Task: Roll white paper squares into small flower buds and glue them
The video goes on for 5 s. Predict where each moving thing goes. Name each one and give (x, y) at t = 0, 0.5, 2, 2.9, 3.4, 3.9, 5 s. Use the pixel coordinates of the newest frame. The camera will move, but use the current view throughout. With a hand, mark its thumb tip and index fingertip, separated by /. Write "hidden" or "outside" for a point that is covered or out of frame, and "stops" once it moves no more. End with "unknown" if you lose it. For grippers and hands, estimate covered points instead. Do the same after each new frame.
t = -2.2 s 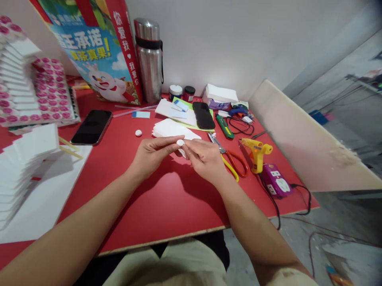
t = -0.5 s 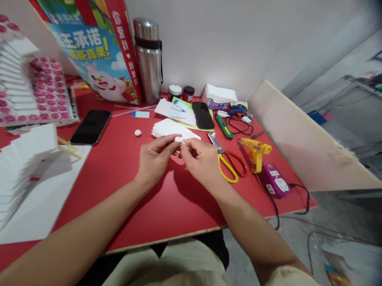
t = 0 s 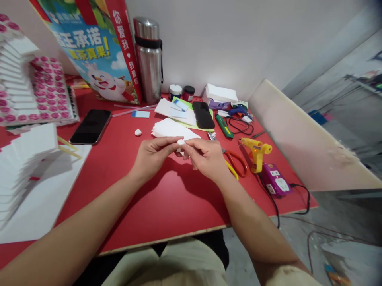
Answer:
white rolled paper flower bud: (181, 143) (180, 143) (173, 149) (178, 148) (178, 142) (180, 140) (179, 145)
left hand: (182, 145)/(185, 139) (180, 140)/(181, 139) (171, 149)/(176, 148) (179, 148)/(183, 147) (180, 142)/(183, 138) (181, 143)/(183, 135) (184, 145)/(183, 139)
right hand: (182, 145)/(180, 153) (183, 144)/(183, 146) (181, 147)/(172, 163) (175, 152)/(181, 152) (180, 143)/(184, 150) stops

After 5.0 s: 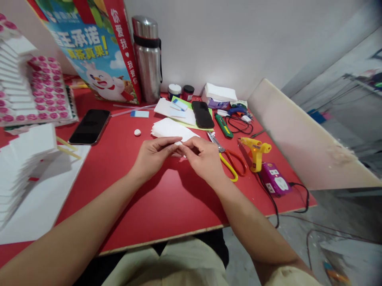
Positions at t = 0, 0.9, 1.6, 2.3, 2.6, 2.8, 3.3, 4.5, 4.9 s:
white rolled paper flower bud: (178, 145) (179, 148) (165, 144) (180, 148) (181, 145) (178, 144) (172, 137) stops
yellow hot glue gun: (256, 149) (256, 149) (256, 149) (256, 149) (256, 149) (254, 148) hidden (195, 152) (195, 151)
left hand: (183, 144)/(182, 139) (184, 148)/(179, 148) (168, 144)/(172, 142) (181, 147)/(181, 146) (182, 146)/(181, 145) (178, 145)/(178, 143) (171, 138)/(171, 136) stops
right hand: (181, 146)/(182, 152) (184, 149)/(181, 152) (194, 132)/(192, 139) (207, 143)/(206, 145) (264, 158)/(270, 155) (249, 159)/(255, 160) unknown

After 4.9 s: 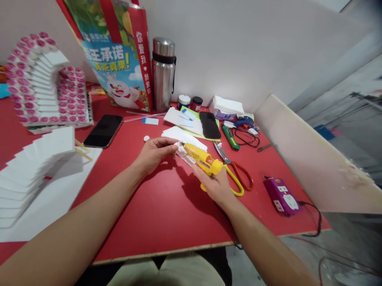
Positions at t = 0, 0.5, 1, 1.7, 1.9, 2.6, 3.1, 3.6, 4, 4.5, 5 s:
white rolled paper flower bud: (180, 146) (178, 145) (176, 141) (178, 143) (179, 143) (180, 145) (179, 146) (177, 146) (178, 149) (173, 149) (172, 148)
yellow hot glue gun: (205, 162) (205, 162) (210, 159) (263, 164) (263, 165) (258, 165) (261, 165) stops
left hand: (179, 147)/(178, 142) (179, 145)/(178, 141) (176, 142)/(175, 139) (177, 144)/(177, 141) (178, 144)/(177, 141) (178, 145)/(178, 142) (179, 145)/(179, 144) (178, 145)/(176, 144) (178, 146)/(176, 145) (172, 144)/(174, 148) (171, 144)/(174, 147)
right hand: (192, 165)/(191, 169) (191, 167)/(187, 165) (197, 162)/(192, 163) (252, 162)/(253, 168) (252, 162)/(250, 166) (248, 165)/(250, 173) (215, 164)/(206, 157) (193, 150)/(184, 145) (190, 153)/(181, 146) (186, 158)/(175, 144) (183, 160)/(172, 145)

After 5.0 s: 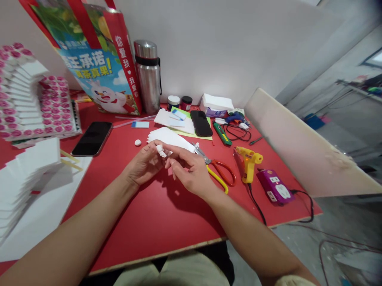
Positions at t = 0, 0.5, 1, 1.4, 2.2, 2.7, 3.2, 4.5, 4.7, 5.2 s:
white rolled paper flower bud: (161, 151) (161, 152) (163, 149) (161, 148) (170, 153) (176, 157) (176, 155) stops
left hand: (159, 147)/(164, 149) (160, 145)/(164, 149) (161, 145)/(165, 149) (160, 145)/(162, 147) (170, 150)/(168, 149) (179, 161)/(177, 152) (179, 157)/(175, 151) (179, 155)/(175, 151) (179, 154)/(175, 151) (178, 155)/(174, 147)
right hand: (173, 162)/(161, 147) (170, 165)/(161, 148) (172, 164)/(164, 146) (168, 170)/(161, 147) (178, 160)/(170, 145) (179, 156)/(179, 154) (177, 157)/(179, 156) (216, 159)/(216, 165) (255, 179)/(258, 178) (243, 165)/(245, 169)

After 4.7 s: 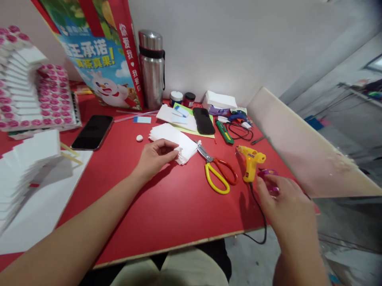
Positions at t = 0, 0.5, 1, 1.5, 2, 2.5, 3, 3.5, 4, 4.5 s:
white rolled paper flower bud: (179, 151) (177, 150) (175, 147) (174, 149) (175, 148) (175, 149) (173, 143) (174, 143) (178, 147) (179, 152)
yellow hot glue gun: (251, 158) (254, 158) (204, 155) (200, 158) (200, 158) (201, 159) (249, 153) (247, 159) stops
left hand: (181, 151)/(177, 147) (180, 152)/(176, 144) (176, 150)/(173, 141) (176, 148)/(172, 140) (177, 148)/(172, 139) (178, 148)/(172, 139) (175, 144)/(170, 137) (175, 145)/(173, 138) (177, 147)/(175, 139) (177, 149)/(177, 143)
right hand: (256, 178)/(259, 177) (244, 163)/(246, 168) (197, 163)/(193, 166) (193, 163)/(193, 172) (192, 163)/(194, 174) (192, 163)/(194, 173) (233, 157)/(233, 166) (243, 166)/(251, 173) (189, 153)/(178, 142) (188, 155)/(175, 146)

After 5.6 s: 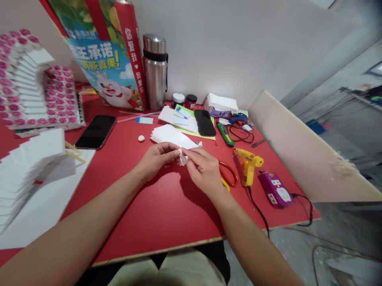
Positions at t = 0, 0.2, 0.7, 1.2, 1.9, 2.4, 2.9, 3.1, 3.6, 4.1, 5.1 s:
left hand: (182, 151)/(180, 152) (182, 152)/(180, 152) (182, 153)/(181, 152) (182, 155)/(180, 153) (180, 153)/(177, 152) (184, 157)/(179, 152) (185, 157)/(180, 154) (184, 156)/(178, 153) (179, 150)/(175, 146) (184, 156)/(182, 148) (184, 155)/(182, 145)
right hand: (190, 158)/(178, 150) (192, 158)/(179, 152) (193, 157)/(181, 154) (192, 156)/(184, 153) (189, 159)/(181, 155) (190, 157)/(183, 153) (193, 158)/(184, 156) (192, 158)/(182, 156) (187, 153)/(191, 158) (189, 149)/(189, 149) (182, 156)/(186, 152)

